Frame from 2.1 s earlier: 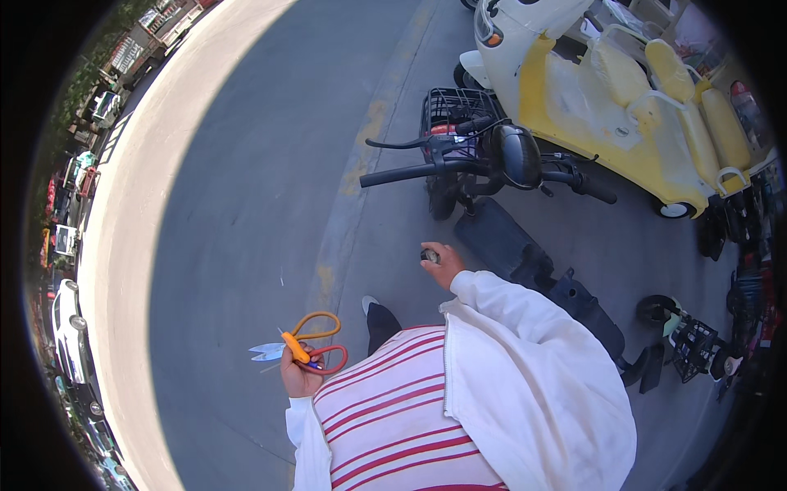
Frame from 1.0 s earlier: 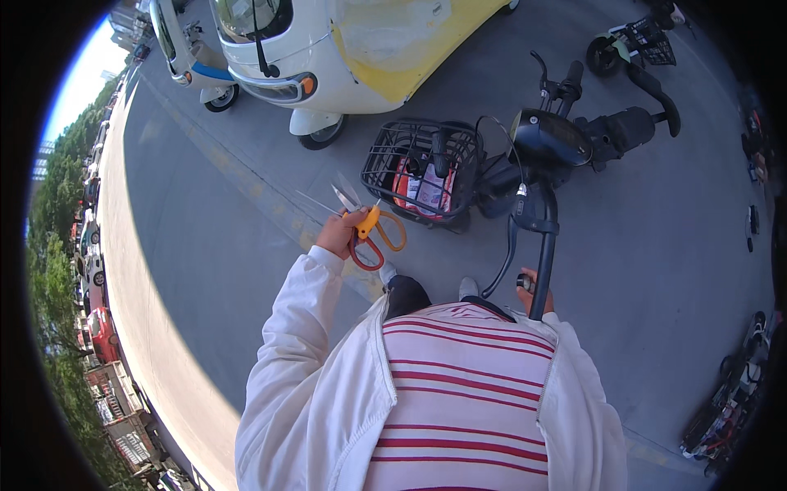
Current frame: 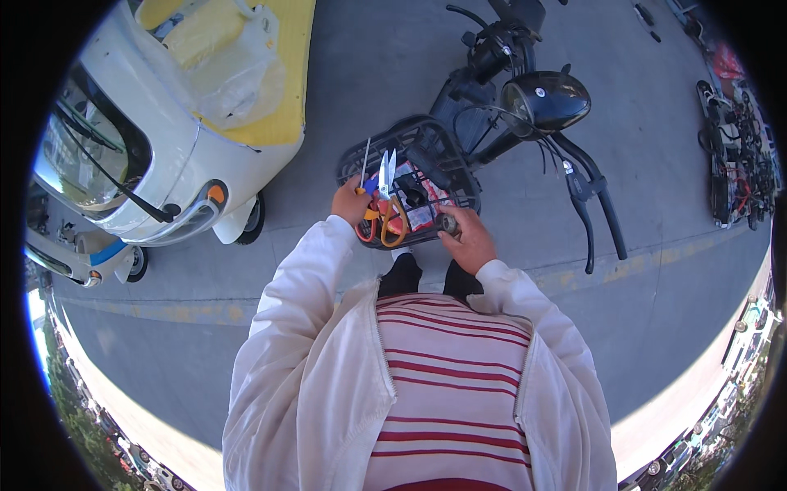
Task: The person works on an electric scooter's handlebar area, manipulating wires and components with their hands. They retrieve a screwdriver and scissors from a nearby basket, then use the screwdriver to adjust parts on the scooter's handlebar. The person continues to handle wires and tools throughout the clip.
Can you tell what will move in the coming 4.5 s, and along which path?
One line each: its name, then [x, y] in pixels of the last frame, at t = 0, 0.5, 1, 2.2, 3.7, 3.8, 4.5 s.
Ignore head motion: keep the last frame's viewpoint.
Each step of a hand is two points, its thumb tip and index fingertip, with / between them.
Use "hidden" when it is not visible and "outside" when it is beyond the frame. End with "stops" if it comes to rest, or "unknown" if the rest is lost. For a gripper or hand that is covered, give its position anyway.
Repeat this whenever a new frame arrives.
orange T-handle hex key: [360, 190] [352, 196] [348, 197] [398, 257] [623, 170] stops
roll of black tape: [449, 225] [389, 204] [377, 194] stops
left hand: [366, 195]/[366, 179] [358, 201]/[359, 182] [354, 205]/[355, 183] [397, 238]/[407, 231] [554, 185]/[556, 183] stops
right hand: [444, 236]/[444, 210] [391, 215]/[391, 193] [386, 215]/[385, 192] [397, 284]/[408, 237] [623, 165]/[614, 169] [623, 164]/[614, 168] [620, 174]/[614, 167]

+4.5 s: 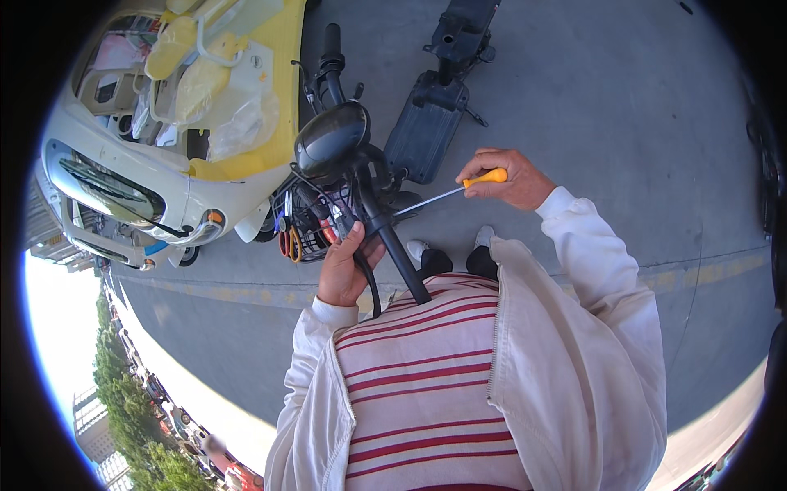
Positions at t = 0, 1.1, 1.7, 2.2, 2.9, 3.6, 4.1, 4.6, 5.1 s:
orange T-handle hex key: [481, 179] [471, 160] [478, 169] [478, 170] [483, 159] [483, 169] [475, 175] stops
left hand: [353, 224]/[366, 221] [354, 223]/[367, 219] [356, 222]/[368, 219] [355, 221]/[369, 215] [354, 225]/[377, 222] [415, 293]/[409, 281] [423, 266]/[411, 256] [423, 267]/[413, 257] [406, 271]/[393, 264]
right hand: [468, 194]/[463, 184] [471, 168]/[470, 144] [489, 155]/[479, 145] [485, 182]/[476, 156] [495, 172]/[483, 140] [495, 165]/[476, 157] [491, 188]/[473, 159] [474, 169]/[459, 147] [478, 165]/[473, 166]

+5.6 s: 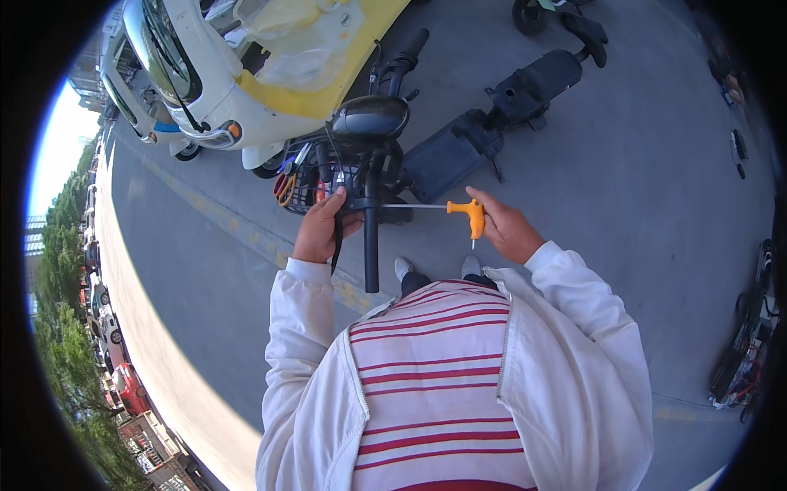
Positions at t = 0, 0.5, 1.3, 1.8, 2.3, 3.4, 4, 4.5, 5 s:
orange T-handle hex key: [469, 210] [463, 210] [464, 199] [464, 195] [463, 206] [396, 209] [414, 210] [431, 212] [464, 207]
left hand: [338, 189]/[349, 196] [336, 193]/[347, 197] [340, 190]/[351, 195] [340, 191]/[352, 196] [337, 193]/[349, 198] [337, 193]/[351, 198] [340, 192]/[349, 204] [351, 191]/[360, 204] [360, 195]/[369, 205]
right hand: [475, 218]/[470, 191] [462, 227]/[465, 198] [473, 169]/[461, 196] [467, 173]/[457, 196] [454, 206]/[458, 204] [398, 216]/[395, 204] [412, 207]/[414, 199] [418, 213]/[423, 229] [451, 201]/[446, 202]

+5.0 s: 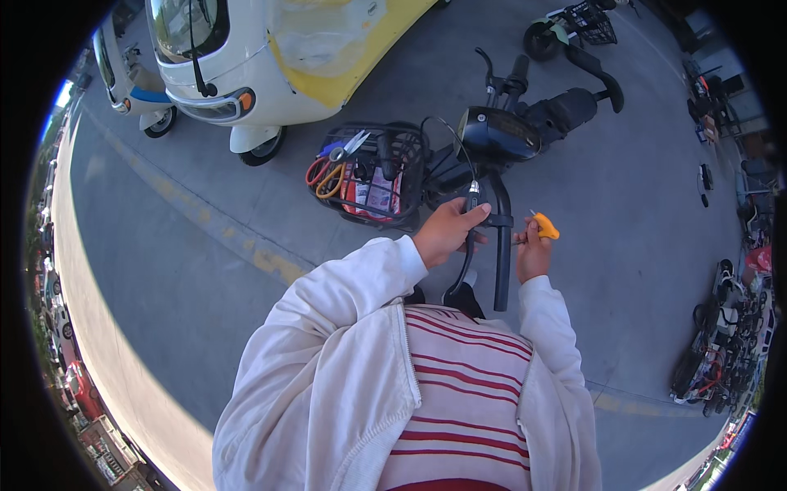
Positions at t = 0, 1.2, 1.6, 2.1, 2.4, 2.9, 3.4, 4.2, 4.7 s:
orange T-handle hex key: [545, 227] [532, 296] [534, 296] [526, 296] [538, 305] [517, 315] [528, 315] [538, 308] [542, 275]
black handlebar switch unit: [362, 171] [362, 171] [363, 175] [380, 217] [441, 286] [501, 312] [525, 311] [527, 302] [528, 279]
left hand: [488, 205]/[483, 216] [366, 182]/[343, 171] [373, 184]/[357, 174] [388, 226]/[369, 206] [439, 294]/[428, 268] [489, 317]/[482, 299] [493, 320]/[491, 304] [496, 303]/[492, 285] [489, 275]/[492, 265]
right hand: [537, 221]/[525, 220] [509, 284]/[514, 291] [509, 283]/[516, 291] [504, 286]/[508, 294] [524, 295]/[509, 302] [501, 321]/[498, 298] [519, 314]/[523, 293] [523, 306]/[526, 282] [528, 279]/[524, 261]

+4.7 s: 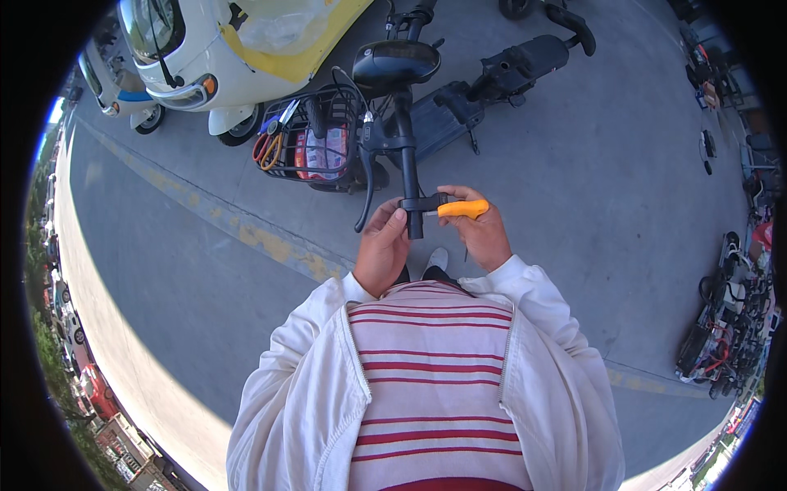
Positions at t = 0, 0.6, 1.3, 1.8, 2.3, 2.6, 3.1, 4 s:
orange T-handle hex key: [465, 209] [471, 183] [433, 206] [438, 198] [436, 205] [436, 209] [435, 211] [429, 210]
blue T-handle hex key: [269, 124] [269, 124] [269, 124] [269, 124] [269, 124] [281, 122] [260, 121] [345, 161]
black handlebar switch unit: [422, 204] [420, 164] [408, 157] [408, 153] [416, 156] [421, 160] [423, 161] [412, 156]
left hand: [396, 209]/[405, 200] [391, 174]/[401, 163] [402, 174]/[396, 165] [329, 184]/[330, 180] [257, 144]/[258, 140] [274, 129]/[274, 125] [260, 130]/[259, 124] [344, 172]/[351, 156]
right hand: [446, 213]/[441, 193] [469, 188]/[459, 179] [412, 160]/[421, 155] [420, 152]/[418, 161] [425, 156]/[424, 159] [431, 161]/[432, 160] [429, 163]/[432, 160] [417, 162]/[422, 159]

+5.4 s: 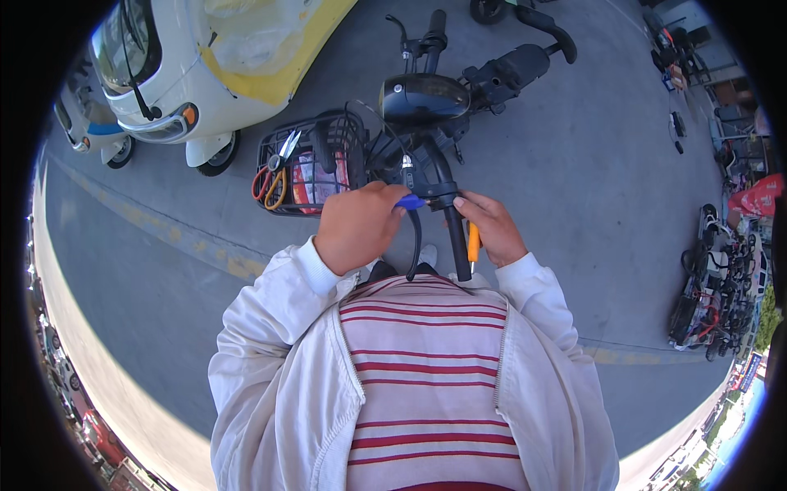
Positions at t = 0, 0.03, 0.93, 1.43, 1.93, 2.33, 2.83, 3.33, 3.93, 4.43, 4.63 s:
blue T-handle hex key: [411, 203] [409, 201] [405, 207] [380, 185] [395, 200] [396, 199] [397, 199] [408, 204] stops
left hand: [400, 212]/[403, 196] [400, 210]/[403, 194] [399, 220]/[405, 194] [380, 199]/[375, 181] [389, 201]/[382, 195] [390, 201]/[383, 198] [387, 198]/[382, 189] [398, 218]/[400, 199] [402, 217]/[399, 203] [399, 213]/[398, 193] [393, 214]/[401, 197]

